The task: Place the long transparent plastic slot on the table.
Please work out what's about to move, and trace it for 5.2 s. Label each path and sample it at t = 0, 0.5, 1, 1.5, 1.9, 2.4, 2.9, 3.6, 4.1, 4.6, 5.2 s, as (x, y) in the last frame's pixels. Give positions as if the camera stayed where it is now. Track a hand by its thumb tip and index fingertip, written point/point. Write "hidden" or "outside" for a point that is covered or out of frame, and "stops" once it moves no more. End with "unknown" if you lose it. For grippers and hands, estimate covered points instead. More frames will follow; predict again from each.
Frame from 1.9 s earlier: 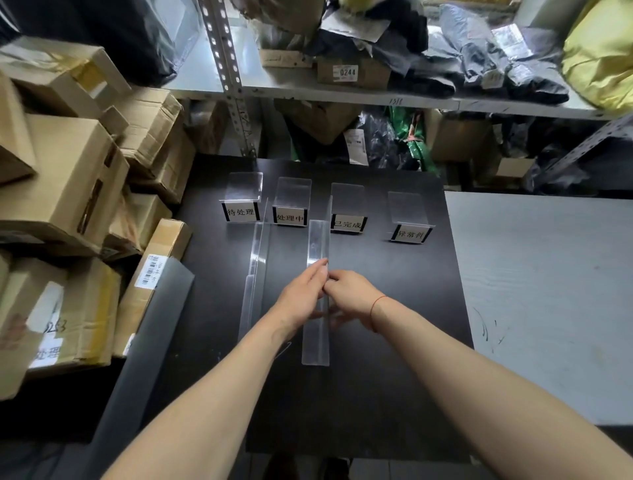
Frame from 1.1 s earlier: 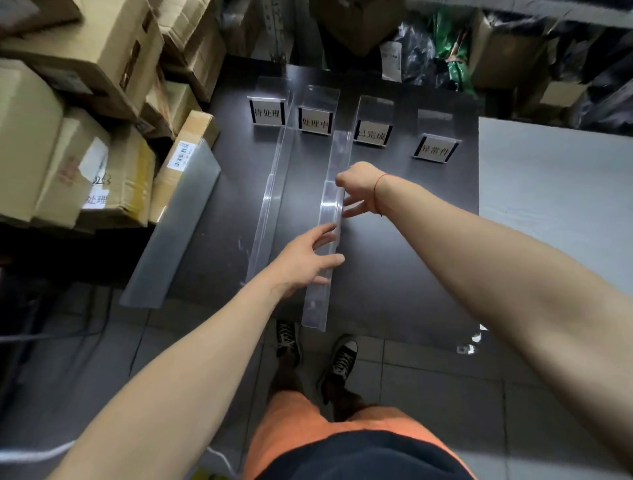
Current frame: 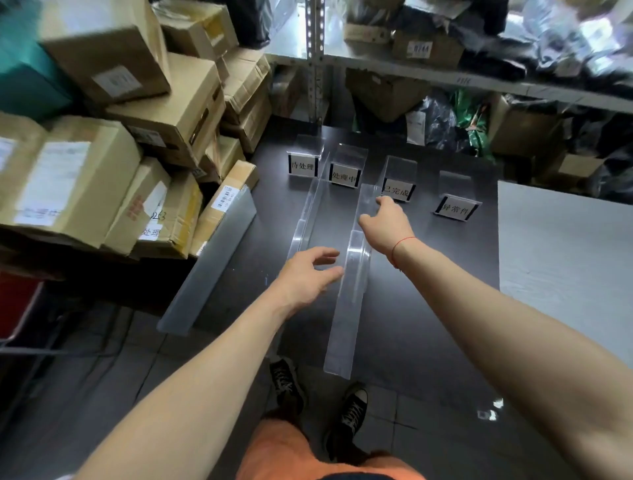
long transparent plastic divider: (212, 259) (227, 240) (220, 259) (227, 265) (253, 269) (252, 276) (250, 265) (407, 233) (403, 298) (409, 264) (410, 273)
long transparent plastic divider: (208, 263) (223, 243) (215, 262) (218, 262) (225, 250) (220, 250) (216, 258) stops
left hand: (342, 266)/(337, 249) (201, 236)/(196, 227) (180, 255)/(187, 271) (184, 258)/(186, 261) (198, 254)/(195, 260) (212, 255)/(218, 244) (223, 228)/(242, 236) (439, 223)/(454, 199) (430, 293)/(433, 267) (434, 253)/(436, 232) (445, 300)/(431, 265)
right hand: (366, 216)/(377, 200) (253, 235)/(247, 232) (187, 254)/(208, 259) (204, 262)/(208, 274) (243, 261)/(238, 271) (248, 262)/(247, 271) (238, 251)/(237, 259) (447, 200)/(429, 223) (434, 285)/(417, 281) (441, 246)/(425, 243) (434, 242)/(434, 248)

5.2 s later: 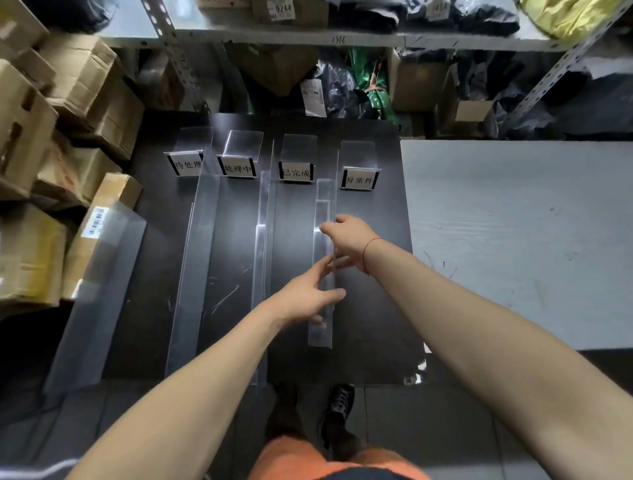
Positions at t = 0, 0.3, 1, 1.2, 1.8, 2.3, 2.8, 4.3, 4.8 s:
long transparent plastic divider: (323, 261) (326, 277) (330, 282) (327, 276) stops
long transparent plastic divider: (99, 297) (99, 297) (99, 297) (99, 297) (97, 307) (120, 302) (117, 305) (402, 288) (400, 242)
left hand: (346, 291)/(333, 253) (348, 332)/(331, 284) (346, 317)/(325, 279) (276, 279)/(274, 260) (35, 294)/(41, 280) (61, 312)/(81, 306) (48, 317)/(73, 300) (430, 286)/(431, 265) (429, 233)/(424, 217)
right hand: (328, 230)/(328, 237) (334, 244)/(331, 229) (335, 236)/(349, 213) (321, 225)/(321, 207) (105, 272)/(91, 276) (64, 295)/(91, 295) (67, 309)/(102, 279) (434, 270)/(421, 260) (429, 224)/(414, 215)

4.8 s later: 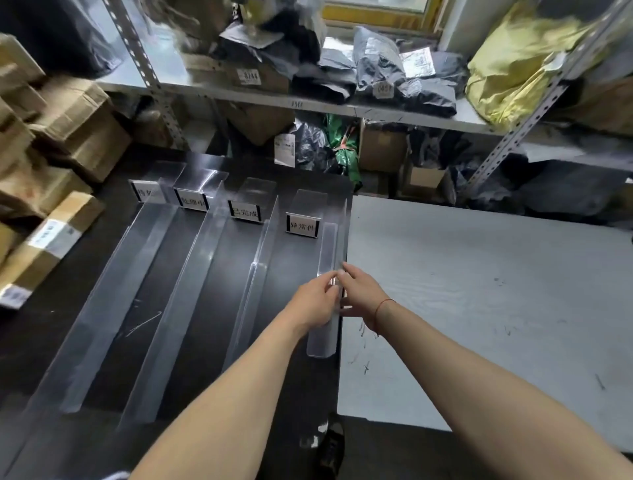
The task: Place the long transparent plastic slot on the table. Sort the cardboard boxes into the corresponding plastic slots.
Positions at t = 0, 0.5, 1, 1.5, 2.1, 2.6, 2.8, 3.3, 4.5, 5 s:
long transparent plastic divider: (327, 289) (324, 306) (319, 330) (320, 335) (304, 317) stops
left hand: (336, 282)/(339, 266) (333, 322)/(332, 298) (321, 376)/(321, 343) (327, 378)/(321, 346) (201, 296)/(207, 295) (40, 252)/(53, 265) (5, 239)/(25, 246) outside outside outside
right hand: (341, 274)/(332, 263) (338, 274)/(341, 263) (334, 276)/(338, 267) (332, 279)/(334, 276) (272, 284)/(276, 264) (79, 275)/(91, 260) (66, 259)/(80, 246) outside outside outside

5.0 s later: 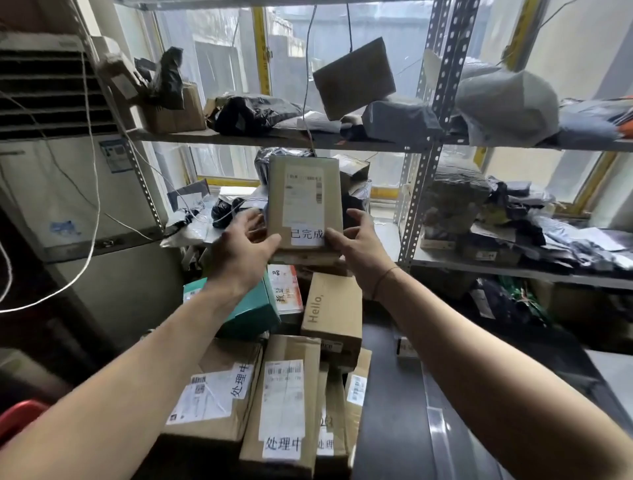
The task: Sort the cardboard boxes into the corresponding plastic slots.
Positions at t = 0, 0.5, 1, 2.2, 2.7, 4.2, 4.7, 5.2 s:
cardboard box labeled 已完成: (306, 210) (303, 216) (388, 245) (558, 378) (550, 395) (532, 401) (537, 402) (548, 398)
left hand: (279, 236)/(258, 209) (271, 260)/(259, 214) (352, 288)/(354, 245) (563, 402)/(547, 367) (557, 409)/(547, 378) (542, 406)/(534, 386) (553, 402)/(541, 379) (510, 389)/(495, 365)
right hand: (325, 229)/(341, 216) (325, 256)/(336, 232) (420, 295)/(431, 260) outside/(620, 376) (616, 411)/(601, 389) (579, 447)/(573, 424) (596, 446)/(579, 411) (566, 401)/(562, 390)

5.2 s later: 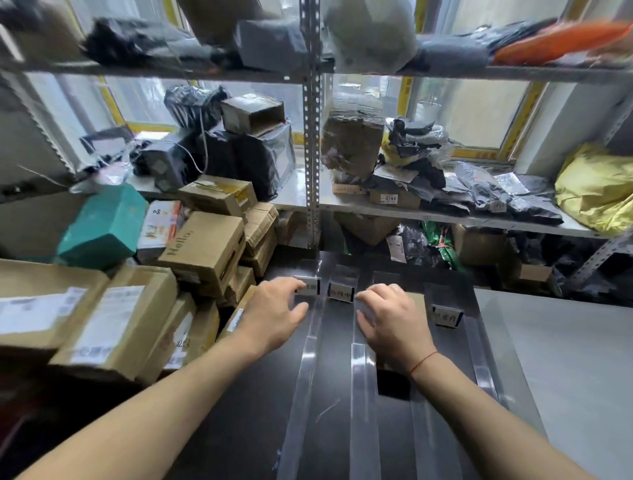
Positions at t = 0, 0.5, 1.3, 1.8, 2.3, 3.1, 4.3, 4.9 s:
cardboard Hello box labeled 异常件: (205, 249) (205, 249) (210, 240) (217, 208) (243, 216) (238, 227) (456, 289) (474, 323)
left hand: (306, 302)/(304, 283) (169, 251)/(172, 236) (169, 256)/(170, 232) (170, 229)/(159, 185) (153, 205)/(165, 200) (163, 208)/(182, 205) (434, 307)/(436, 286) (478, 338)/(462, 317)
right hand: (360, 312)/(361, 304) (203, 260)/(206, 251) (199, 258)/(203, 241) (185, 218)/(228, 211) (246, 220)/(227, 225) (227, 237)/(235, 229) (511, 322)/(504, 303) (516, 351)/(517, 323)

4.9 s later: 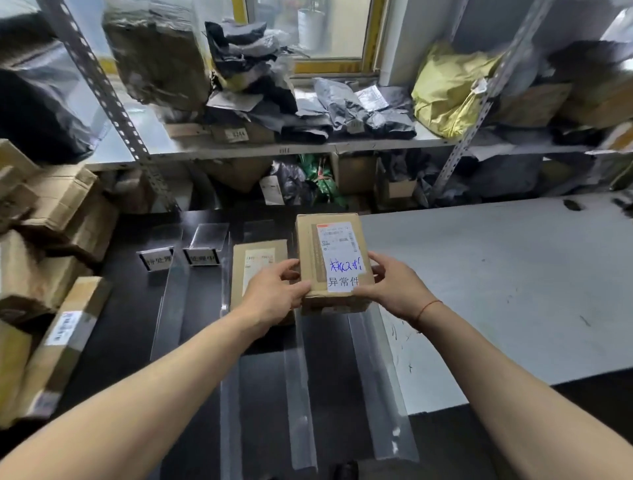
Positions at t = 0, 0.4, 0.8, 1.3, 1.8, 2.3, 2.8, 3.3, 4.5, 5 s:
cardboard Hello box labeled 异常件: (333, 261) (330, 278) (328, 281) (325, 284) (326, 282) (313, 283) stops
left hand: (314, 287)/(305, 265) (310, 301)/(310, 285) (305, 293)/(310, 288) (307, 294)/(302, 273) (256, 293)/(252, 268) (101, 350)/(107, 318) outside outside outside outside
right hand: (350, 289)/(354, 259) (347, 302)/(348, 266) (345, 301)/(344, 270) (347, 297)/(345, 279) (313, 287)/(311, 255) (185, 329)/(191, 292) outside outside outside outside

